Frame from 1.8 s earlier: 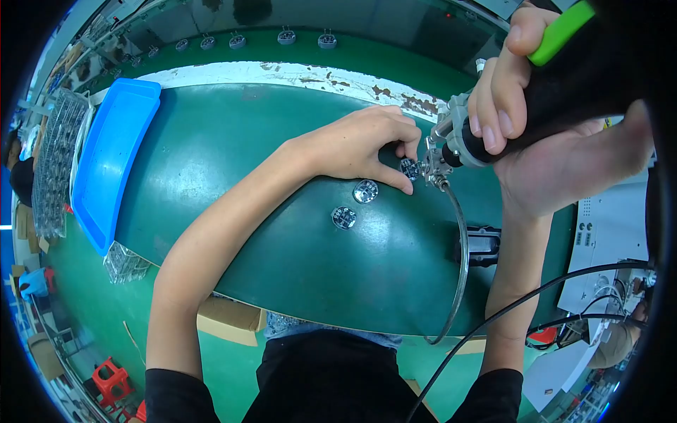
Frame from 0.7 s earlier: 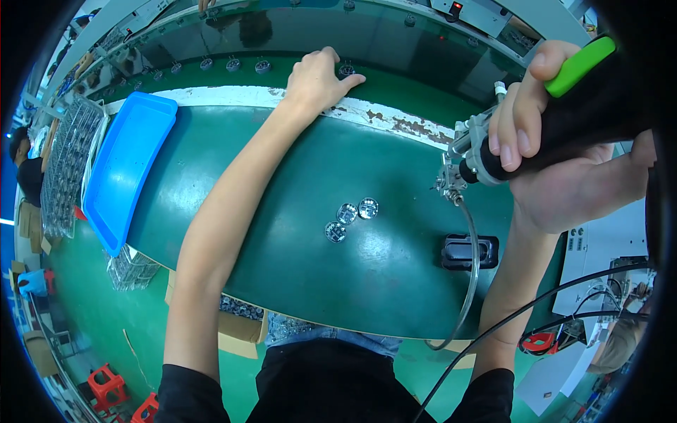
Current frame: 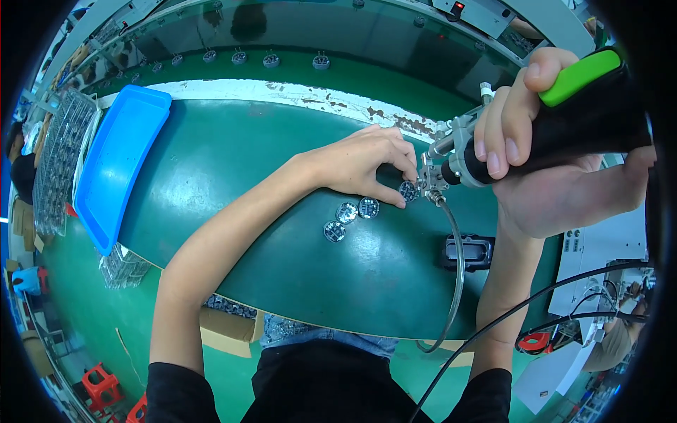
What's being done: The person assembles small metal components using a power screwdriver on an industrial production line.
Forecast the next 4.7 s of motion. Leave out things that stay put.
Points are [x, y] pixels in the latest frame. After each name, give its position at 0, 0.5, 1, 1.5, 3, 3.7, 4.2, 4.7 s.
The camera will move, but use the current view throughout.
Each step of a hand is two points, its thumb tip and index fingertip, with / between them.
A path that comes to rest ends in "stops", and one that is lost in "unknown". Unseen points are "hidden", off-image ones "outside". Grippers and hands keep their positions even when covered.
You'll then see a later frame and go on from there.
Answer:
black and green power screwdriver: [555, 127] [527, 111] [509, 93] [556, 172] [540, 149] [601, 152] [586, 153] [536, 127]
small round metal component: [409, 190] [405, 190] [407, 189] [406, 188] [398, 186] [361, 200] stops
small round metal component: [271, 60] [271, 60] [271, 60] [271, 60] [271, 60] [337, 66] [433, 195] [409, 193]
left hand: [396, 207]/[406, 185] [399, 208]/[400, 182] [401, 209]/[401, 182] [398, 208]/[404, 179] [395, 207]/[396, 180] [347, 75]/[324, 67] [400, 197]/[411, 178] [399, 212]/[402, 183]

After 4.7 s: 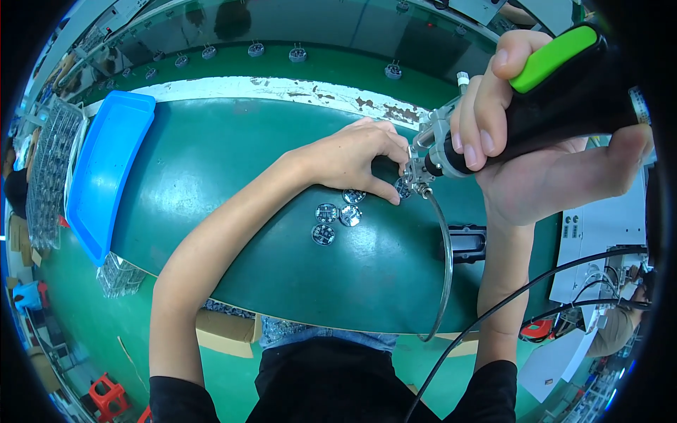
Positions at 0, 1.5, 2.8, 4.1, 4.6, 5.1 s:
black and green power screwdriver: [542, 111] [544, 141] [518, 109] [574, 127] [544, 116] [527, 113]
small round metal component: [403, 187] [395, 181] [396, 180] [369, 205] stops
small round metal component: [297, 54] [297, 54] [297, 54] [405, 181] [402, 190] [400, 191]

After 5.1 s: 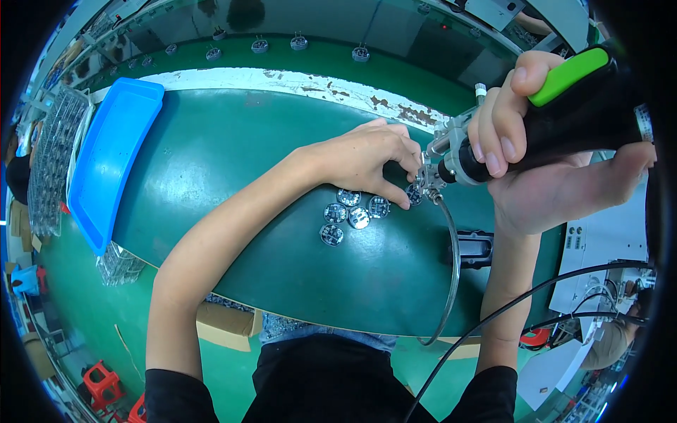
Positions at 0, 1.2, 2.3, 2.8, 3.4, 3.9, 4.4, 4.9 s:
black and green power screwdriver: [547, 127] [550, 150] [551, 133] [592, 167] [606, 163] [578, 158] [543, 155] [521, 114]
small round metal component: [414, 194] [408, 187] [410, 187] [366, 198] stops
small round metal component: [299, 43] [299, 43] [299, 43] [299, 43] [411, 96] [414, 196] [400, 192] [399, 190]
left hand: [402, 209]/[406, 184] [401, 207]/[402, 174] [402, 211]/[401, 177] [373, 138]/[364, 119] [400, 114]/[398, 93] [396, 210]/[407, 190] [398, 213]/[402, 187] [398, 211]/[405, 183]

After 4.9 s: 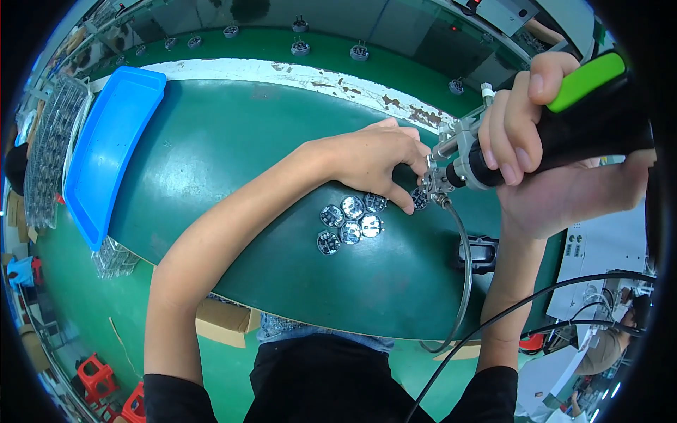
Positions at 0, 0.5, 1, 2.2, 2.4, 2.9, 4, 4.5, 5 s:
black and green power screwdriver: [555, 135] [572, 170] [572, 176] [588, 209] [595, 197] [610, 166] [572, 168] [565, 141] [559, 128]
small round metal component: [420, 198] [412, 193] [417, 192] [412, 192] [375, 188] [370, 193] stops
small round metal component: [300, 48] [300, 48] [300, 48] [300, 48] [300, 48] [378, 62] [431, 199] stops
left hand: [406, 214]/[413, 185] [408, 215]/[413, 185] [406, 211]/[412, 180] [392, 211]/[402, 179] [367, 178]/[366, 156] [386, 77]/[364, 56] [414, 213]/[421, 183] stops

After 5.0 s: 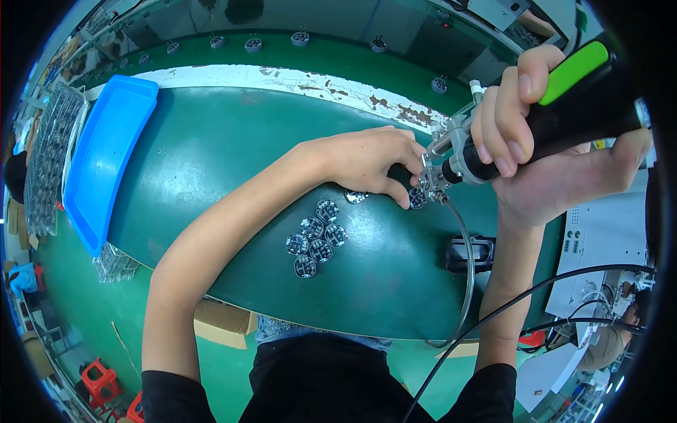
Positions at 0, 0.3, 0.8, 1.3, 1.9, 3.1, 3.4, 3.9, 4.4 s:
black and green power screwdriver: [545, 122] [584, 231] [563, 166] [560, 169] [546, 135] [599, 180] [600, 186] [564, 156] [562, 160]
small round metal component: [417, 198] [419, 193] [410, 190] [411, 190] [411, 189] [351, 194] stops
small round metal component: [253, 44] [253, 44] [253, 44] [253, 44] [253, 44] [330, 52] [428, 190] [416, 199] [406, 197]
left hand: [405, 208]/[411, 186] [406, 207]/[409, 177] [403, 205]/[406, 175] [404, 205]/[404, 175] [405, 205]/[403, 175] [337, 63]/[325, 48] [402, 188]/[414, 167] [404, 209]/[410, 187] [402, 212]/[411, 188]

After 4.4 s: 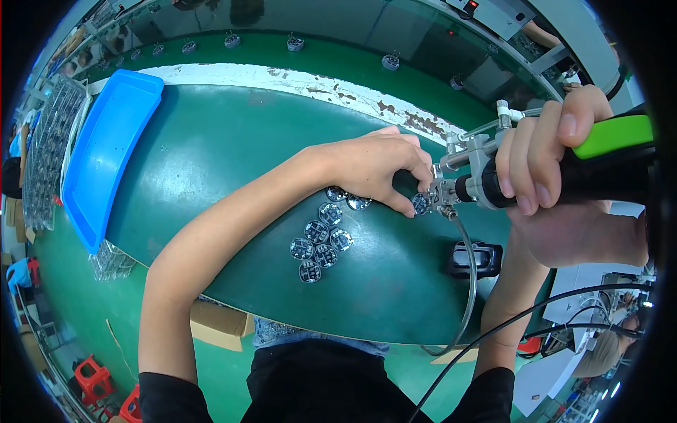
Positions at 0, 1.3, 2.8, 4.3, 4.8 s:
black and green power screwdriver: [569, 172] [580, 202] [559, 146] [601, 191] [568, 154]
small round metal component: [420, 204] [417, 198] [409, 193] [382, 218] [382, 218]
small round metal component: [295, 43] [295, 43] [295, 43] [437, 186] [422, 189]
left hand: [405, 218]/[415, 195] [406, 216]/[408, 183] [400, 212]/[400, 178] [401, 202]/[414, 177] [399, 206]/[411, 180]

